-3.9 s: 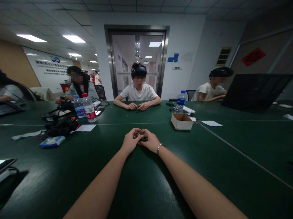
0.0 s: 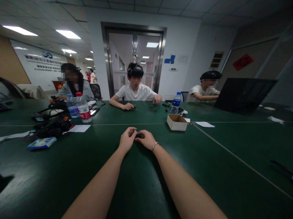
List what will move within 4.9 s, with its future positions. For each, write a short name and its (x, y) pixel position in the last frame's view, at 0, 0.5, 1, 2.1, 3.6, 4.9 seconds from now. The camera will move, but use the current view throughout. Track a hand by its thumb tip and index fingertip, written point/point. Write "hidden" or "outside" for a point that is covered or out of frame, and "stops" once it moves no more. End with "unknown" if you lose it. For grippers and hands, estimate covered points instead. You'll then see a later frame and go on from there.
left hand: (136, 132)/(136, 130) (137, 133)/(136, 131) (135, 134)/(136, 132) (138, 133)/(137, 132) (137, 130)/(136, 135) (137, 130)/(136, 137)
right hand: (136, 139)/(137, 135) (140, 136)/(138, 131) stops

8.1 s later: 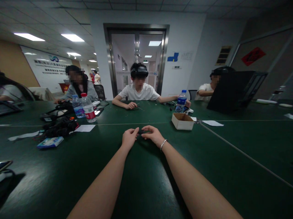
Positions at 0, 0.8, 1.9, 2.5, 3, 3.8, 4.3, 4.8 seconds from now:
right hand: (141, 136)/(143, 130) (143, 131)/(144, 129) (143, 132)/(143, 129) (144, 127)/(145, 132) (143, 133)/(143, 131) (143, 129)/(144, 131) stops

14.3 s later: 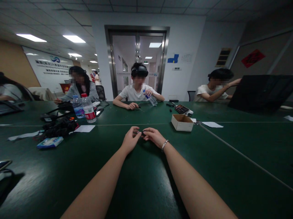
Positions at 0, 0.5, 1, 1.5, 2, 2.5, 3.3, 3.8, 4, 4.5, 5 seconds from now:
left hand: (140, 133)/(140, 130) (140, 132)/(140, 133) (141, 132)/(140, 134) (141, 132)/(140, 134) (140, 133)/(139, 128) (140, 132)/(139, 133) (140, 131)/(139, 137) (140, 133)/(140, 131) (140, 132)/(140, 132) (141, 133)/(140, 133) (140, 131)/(140, 137)

